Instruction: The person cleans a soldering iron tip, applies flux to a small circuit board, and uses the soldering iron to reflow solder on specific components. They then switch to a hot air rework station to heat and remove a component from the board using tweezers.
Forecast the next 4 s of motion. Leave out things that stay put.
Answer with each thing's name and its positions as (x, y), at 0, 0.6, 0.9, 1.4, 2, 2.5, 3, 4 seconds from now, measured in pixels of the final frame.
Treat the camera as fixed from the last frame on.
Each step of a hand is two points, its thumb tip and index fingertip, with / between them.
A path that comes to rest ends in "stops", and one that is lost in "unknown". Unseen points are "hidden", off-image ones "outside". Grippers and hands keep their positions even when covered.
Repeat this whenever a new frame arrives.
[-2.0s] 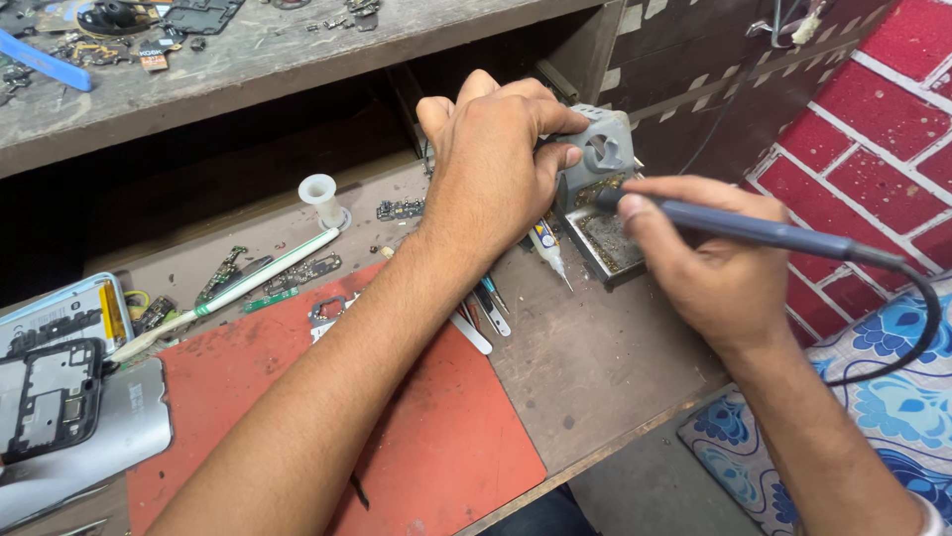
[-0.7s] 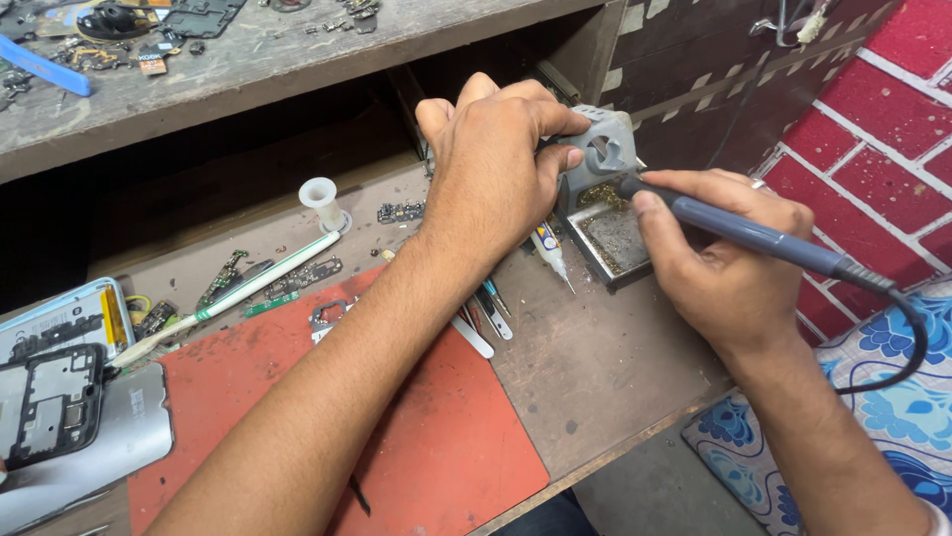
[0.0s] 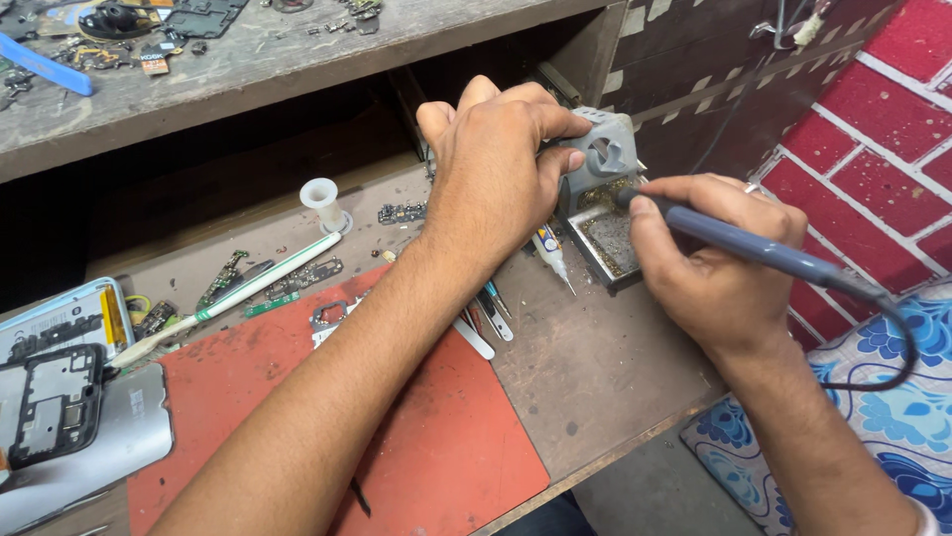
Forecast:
blue-grey soldering iron: (744, 243) (738, 236) (734, 241) (740, 233) (796, 214) (768, 215) (646, 218) (564, 277)
white plastic solder spool: (324, 207) (324, 207) (324, 207) (324, 207) (324, 207) (322, 211) (320, 215) (414, 238)
left hand: (582, 157)/(584, 130) (583, 157)/(586, 130) (583, 157)/(586, 130) (584, 156)/(586, 131) (581, 158)/(585, 131) (357, 170)/(373, 121) (302, 211)/(328, 184) (417, 267)/(437, 173)
right hand: (648, 199)/(647, 187) (636, 212)/(633, 192) (635, 202)/(636, 182) (642, 195)/(642, 174) (731, 185)/(713, 191) (717, 184)/(677, 197) (577, 206)/(556, 187) (451, 268)/(454, 212)

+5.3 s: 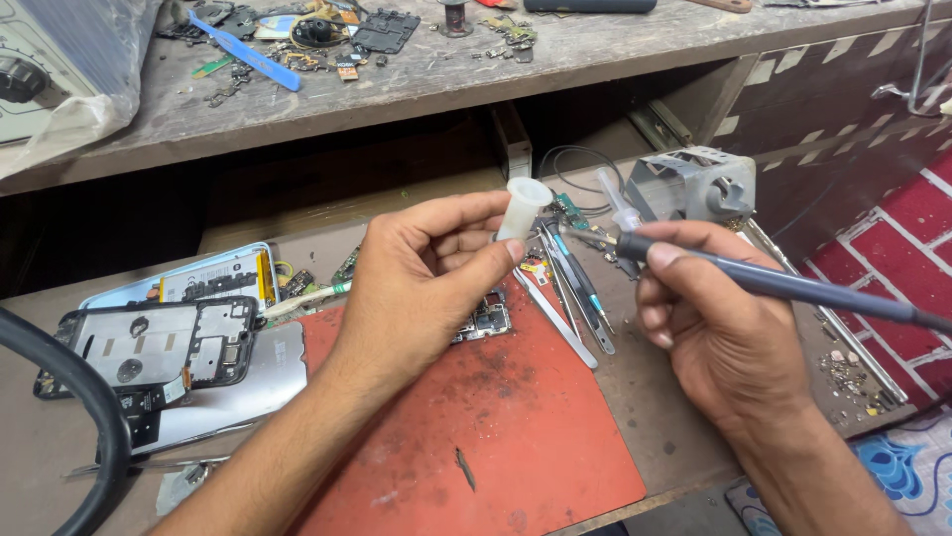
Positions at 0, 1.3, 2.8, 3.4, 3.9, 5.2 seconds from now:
white plastic solder spool: (519, 214) (541, 239) (540, 239) (539, 239) (537, 241) (473, 186)
left hand: (514, 247)/(514, 200) (533, 269)/(528, 230) (529, 271)/(527, 234) (529, 269)/(527, 234) (529, 270)/(524, 235) (474, 224)/(468, 125)
right hand: (665, 256)/(645, 235) (668, 260)/(662, 262) (666, 261)/(656, 264) (664, 261)/(657, 265) (662, 264)/(652, 267) (668, 259)/(657, 258)

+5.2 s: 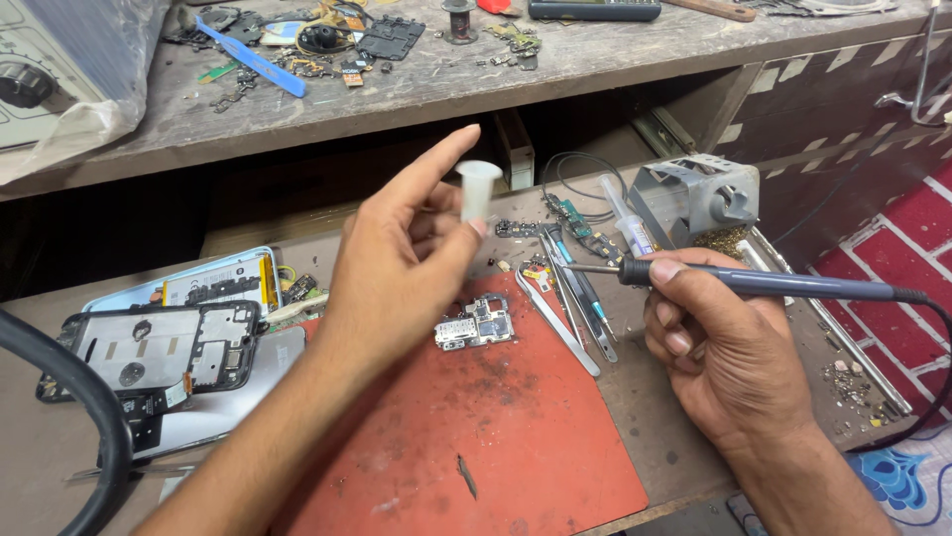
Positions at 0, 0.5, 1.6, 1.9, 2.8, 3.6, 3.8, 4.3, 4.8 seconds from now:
blue-grey soldering iron: (747, 281) (767, 282) (846, 284) (883, 274) (936, 297) (720, 315) (702, 315) (670, 329) (657, 337)
white plastic solder spool: (476, 195) (479, 213) (476, 222) stops
flux syringe with blue label: (629, 226) (629, 226) (629, 226) (629, 226) (646, 210) (390, 245) (380, 249) (382, 244) (385, 224)
left hand: (477, 232)/(472, 134) (481, 221)/(496, 193) (640, 253)/(704, 188) (638, 246)/(705, 188) (649, 210)/(611, 187) (407, 262)/(360, 110) (396, 275)/(345, 124) (397, 286)/(348, 130) (411, 249)/(321, 128)
right hand: (671, 270)/(660, 268) (690, 266)/(678, 261) (738, 250)/(746, 229) (754, 243)/(752, 232) (857, 257)/(850, 267) (630, 300)/(611, 289) (613, 303)/(598, 290) (577, 320)/(564, 312) (559, 333)/(551, 324)

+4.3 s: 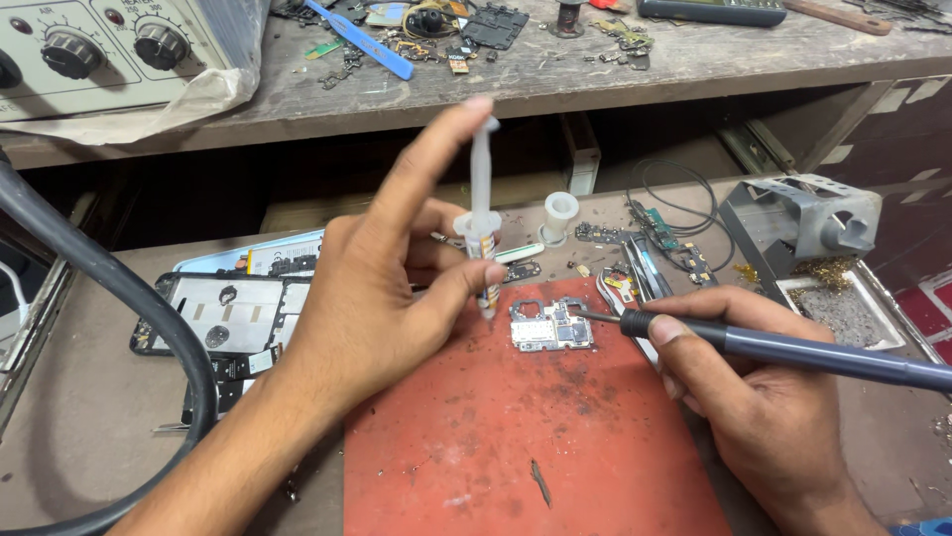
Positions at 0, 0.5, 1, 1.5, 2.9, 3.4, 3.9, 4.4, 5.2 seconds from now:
blue-grey soldering iron: (773, 347) (753, 354) stops
flux syringe with blue label: (482, 231) (483, 210) (494, 221) (492, 223) (477, 223) (475, 220) (470, 221) (472, 221) (469, 211)
left hand: (486, 274)/(461, 109) (502, 238)/(431, 106) (503, 246)/(448, 127) (501, 248)/(449, 127) (477, 250)/(430, 125) (483, 249)/(430, 116) (476, 249)/(422, 120) (476, 249)/(426, 124) (482, 239)/(423, 100)
right hand: (665, 328)/(648, 318) (641, 339)/(629, 328) (630, 344)/(625, 330) (639, 351)/(633, 341) (634, 343)/(629, 329) stops

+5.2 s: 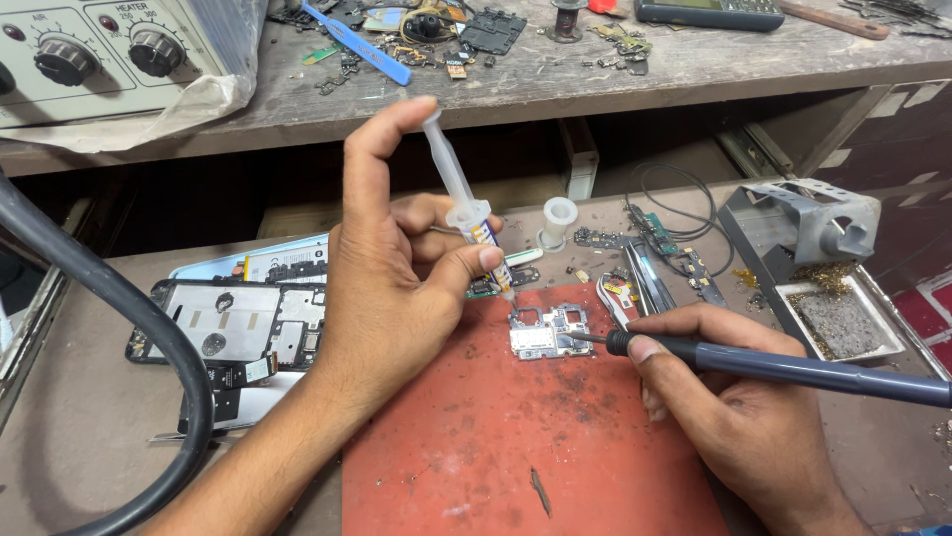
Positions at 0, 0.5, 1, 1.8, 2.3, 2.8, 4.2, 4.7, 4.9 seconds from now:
blue-grey soldering iron: (756, 363) (922, 327) outside outside (758, 325) (721, 317) (710, 320) stops
flux syringe with blue label: (470, 217) (612, 198) (720, 273) (700, 237) stops
silver metal tweezers: (613, 308) (613, 308) (613, 308) (666, 335) (468, 252) (471, 291) (452, 299) (463, 309) (467, 314)
left hand: (483, 245)/(425, 110) (632, 241)/(643, 111) (716, 245)/(709, 218) (609, 307)/(650, 298) (481, 274)/(480, 270) (494, 313)/(492, 307) (450, 310)/(462, 291) (441, 322)/(465, 312) (443, 328)/(473, 318)
right hand: (637, 348)/(628, 337) (897, 315)/(876, 294) (923, 321)/(894, 298) (905, 320)/(884, 294) (645, 310)/(638, 296) (605, 315)/(594, 295) (602, 334)/(596, 303) stops

